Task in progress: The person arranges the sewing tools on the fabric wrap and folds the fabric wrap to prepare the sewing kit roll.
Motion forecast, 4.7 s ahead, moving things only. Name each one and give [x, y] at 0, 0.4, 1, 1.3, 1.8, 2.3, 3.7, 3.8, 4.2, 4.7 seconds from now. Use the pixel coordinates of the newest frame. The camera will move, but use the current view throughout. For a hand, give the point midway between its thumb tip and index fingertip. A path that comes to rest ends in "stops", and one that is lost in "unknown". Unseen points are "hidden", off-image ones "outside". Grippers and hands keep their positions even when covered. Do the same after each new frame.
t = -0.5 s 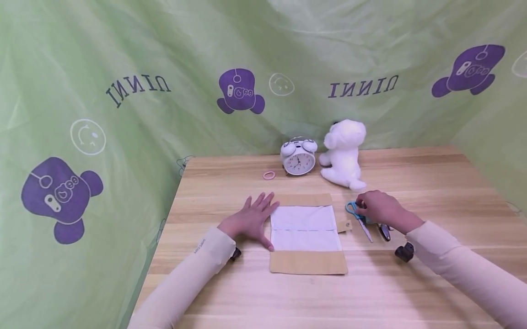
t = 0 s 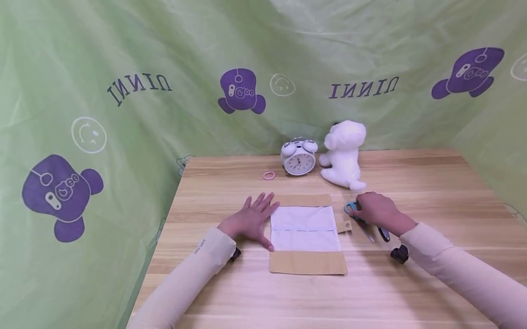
blue-handled scissors: [358, 218] [359, 222] [356, 222] [353, 222] [308, 192] [287, 183] [279, 210] [279, 211] [279, 218] [279, 222]
right hand: [358, 214] [355, 215] [350, 217] [345, 211] [307, 181] [285, 174] [279, 198] [279, 200] [280, 206] [280, 210]

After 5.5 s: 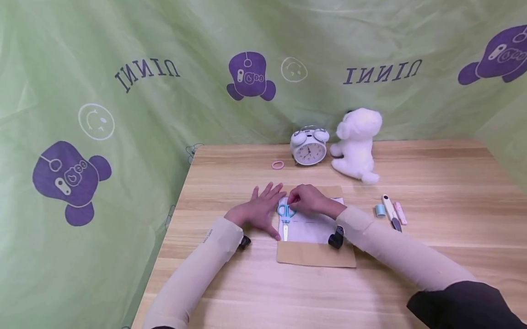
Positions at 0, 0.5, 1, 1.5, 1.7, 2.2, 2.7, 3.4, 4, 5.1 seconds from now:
light blue thread spool: [380, 210] [380, 210] [380, 210] [380, 210] [380, 210] [380, 210] [374, 208] [377, 207] [366, 197] [301, 207]
left hand: [284, 215] [286, 212] [283, 215] [283, 213] [283, 214] [285, 214] [294, 213] [294, 212] [295, 218] [293, 220]
right hand: [291, 207] [303, 198] [315, 201] [336, 194] [363, 190] [389, 199] [371, 208] [378, 213] [367, 202] [301, 211]

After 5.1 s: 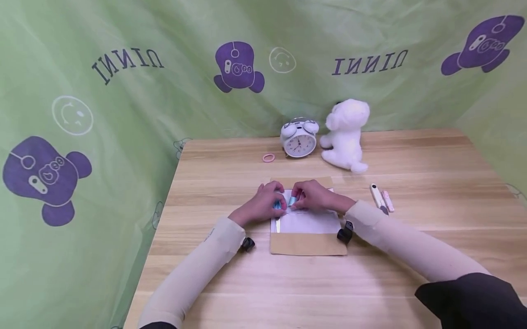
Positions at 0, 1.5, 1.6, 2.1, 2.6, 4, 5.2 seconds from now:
light blue thread spool: [292, 200] [290, 204] [290, 204] [290, 204] [289, 207] stops

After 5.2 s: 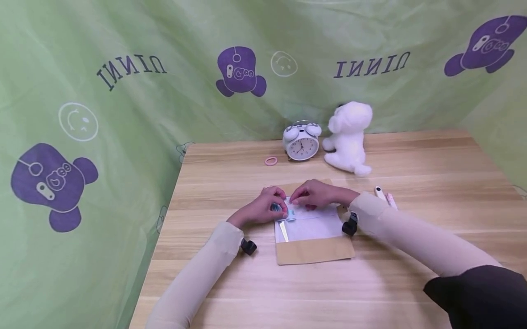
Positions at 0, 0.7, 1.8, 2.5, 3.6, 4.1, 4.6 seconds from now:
white thread snips with black cap: [381, 196] [381, 196] [385, 206] [380, 190] [312, 172] [304, 188] [302, 194]
right hand: [295, 204] [384, 167] [382, 198] [381, 186] [313, 160] [302, 176] [300, 181]

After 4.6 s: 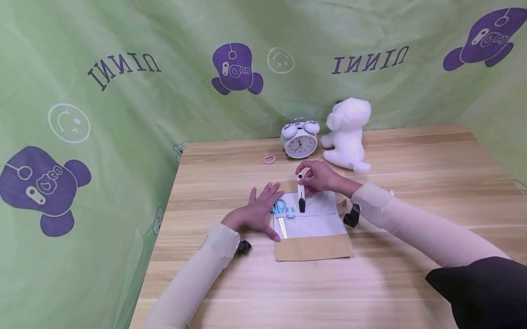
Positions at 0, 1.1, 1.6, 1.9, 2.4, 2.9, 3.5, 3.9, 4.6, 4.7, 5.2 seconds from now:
white thread snips with black cap: [301, 193] [301, 203] [301, 207] [302, 209] [302, 215] stops
small pink needle tube: [393, 199] [393, 199] [393, 199] [393, 199] [393, 199] [393, 199] [393, 199] [393, 199] [395, 203] [397, 208] [395, 185]
right hand: [299, 180] [299, 187] [299, 188] [299, 190] [298, 195] [299, 198] [340, 155] [393, 155] [395, 199] [396, 201] [393, 179]

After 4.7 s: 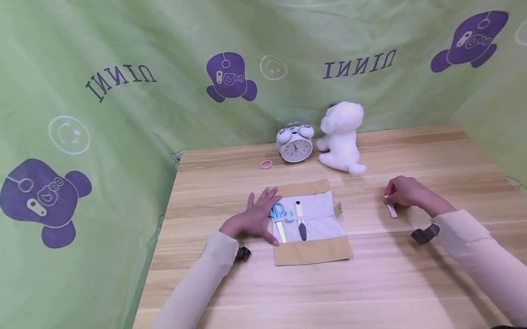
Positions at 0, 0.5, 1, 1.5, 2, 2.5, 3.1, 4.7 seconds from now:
small pink needle tube: [391, 207] [387, 186] [331, 170] [313, 196] [308, 202] [308, 205] [309, 210] [310, 218]
right hand: [390, 201] [386, 179] [332, 165] [311, 190] [308, 196] [308, 199] [309, 203] [308, 208]

